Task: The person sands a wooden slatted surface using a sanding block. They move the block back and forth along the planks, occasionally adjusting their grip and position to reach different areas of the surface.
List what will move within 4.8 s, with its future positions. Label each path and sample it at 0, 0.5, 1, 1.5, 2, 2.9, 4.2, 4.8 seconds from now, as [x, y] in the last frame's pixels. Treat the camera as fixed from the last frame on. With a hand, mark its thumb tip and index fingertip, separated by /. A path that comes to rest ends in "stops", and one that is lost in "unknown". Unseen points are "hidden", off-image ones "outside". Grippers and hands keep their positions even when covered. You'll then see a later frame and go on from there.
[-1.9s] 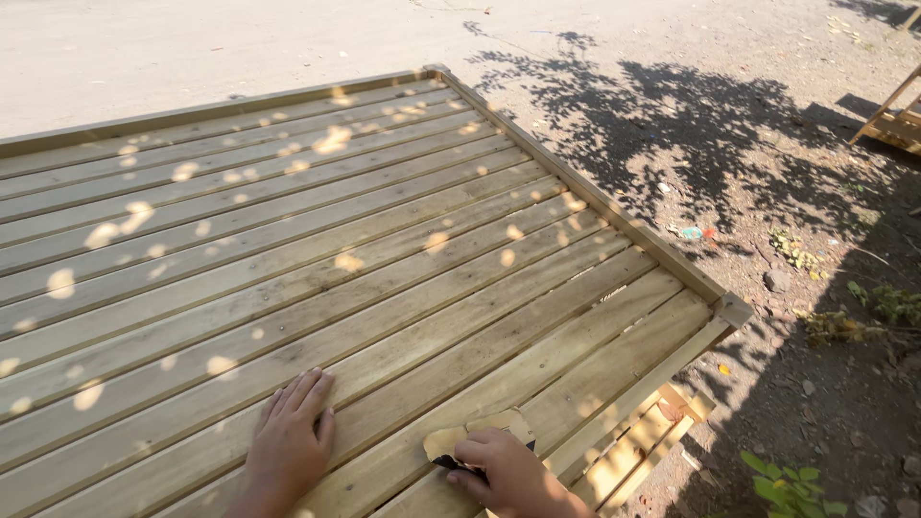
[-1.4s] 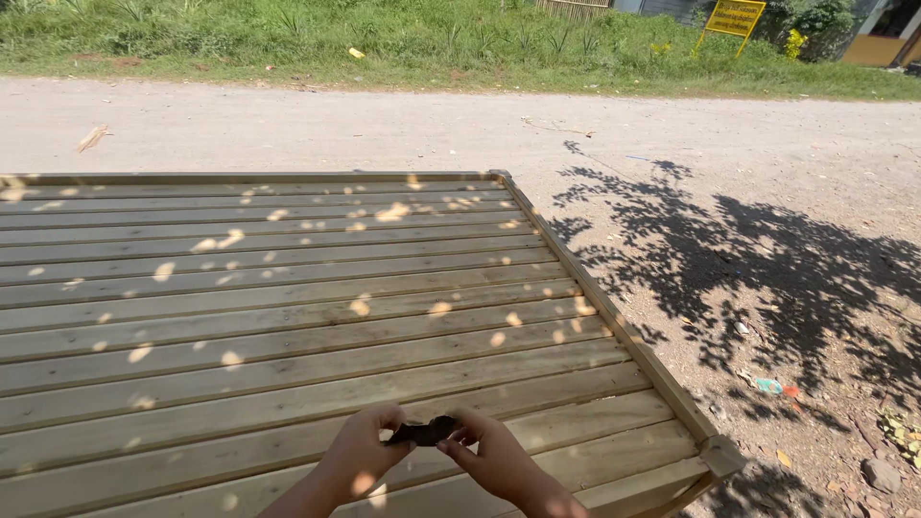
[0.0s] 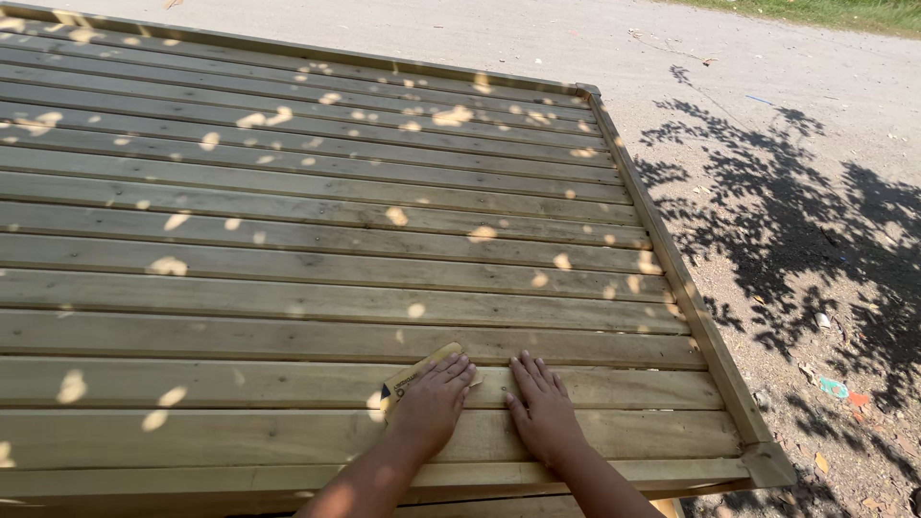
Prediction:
folded yellow sandpaper with black backing: [423, 377] [242, 379] [471, 366] [451, 376] [355, 375] [318, 383] [450, 361] [413, 374]
left hand: [467, 386]/[473, 364] [283, 373]/[297, 342] [488, 399]/[513, 389] [460, 410]/[487, 404] [378, 411]/[410, 393] [330, 418]/[364, 401] [418, 403]/[470, 341] [418, 405]/[455, 394]
right hand: [509, 395]/[515, 358] [505, 388]/[534, 355] [534, 394]/[562, 372] [535, 394]/[564, 380] [537, 393]/[565, 380] [531, 388]/[556, 379] [442, 372]/[426, 377] [545, 414]/[590, 417]

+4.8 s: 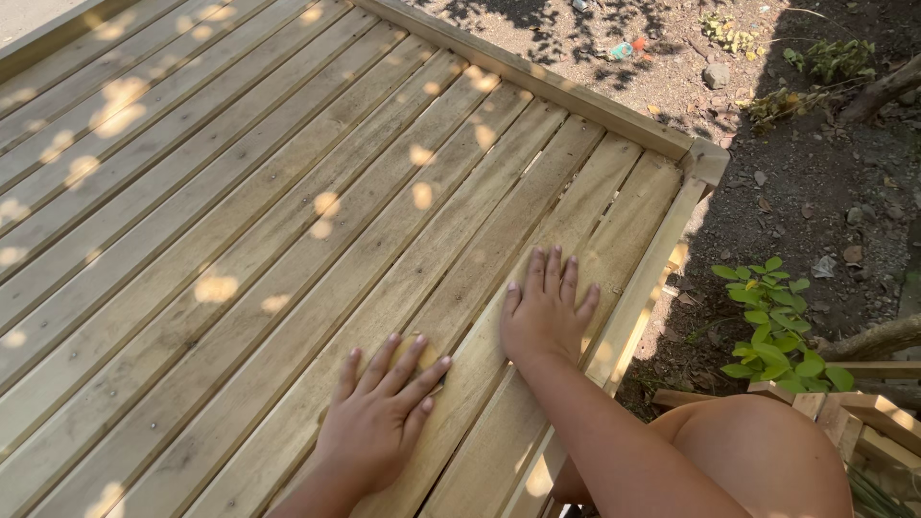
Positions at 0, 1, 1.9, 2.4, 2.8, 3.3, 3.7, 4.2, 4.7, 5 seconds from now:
folded yellow sandpaper with black backing: [394, 388] [444, 302] [344, 454] [480, 289] [367, 495] [391, 454] [456, 346] [393, 456] outside [432, 382]
left hand: [427, 403]/[444, 359] [478, 324]/[491, 294] [373, 477]/[390, 429] [522, 315]/[528, 286] [421, 514]/[439, 464] [440, 478]/[458, 427] [505, 365]/[513, 327] [445, 471]/[456, 420] outside/[425, 471] [490, 404]/[499, 364]
right hand: [512, 284]/[540, 248] [510, 287]/[537, 249] [508, 290]/[534, 251] [540, 301]/[547, 265] [535, 298]/[544, 268] [536, 289]/[544, 267] [534, 290]/[543, 264] [532, 291]/[544, 257] [538, 286]/[548, 252] [542, 284]/[552, 252]

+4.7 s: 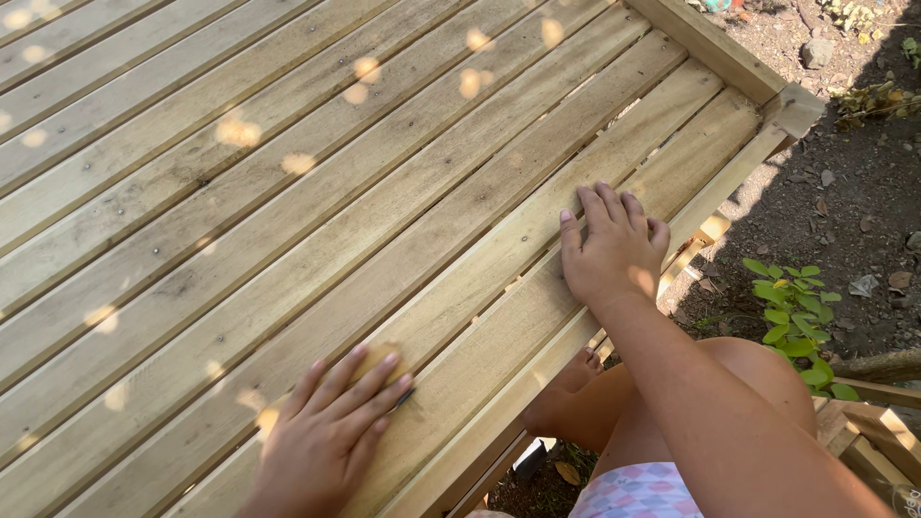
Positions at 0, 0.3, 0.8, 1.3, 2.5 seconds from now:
folded yellow sandpaper with black backing: [338, 396] [437, 289] [277, 419] [447, 280] [493, 235]
left hand: [389, 415]/[413, 368] [491, 322]/[508, 287] [333, 430]/[354, 381] [496, 315]/[513, 281] [540, 265]/[552, 230]

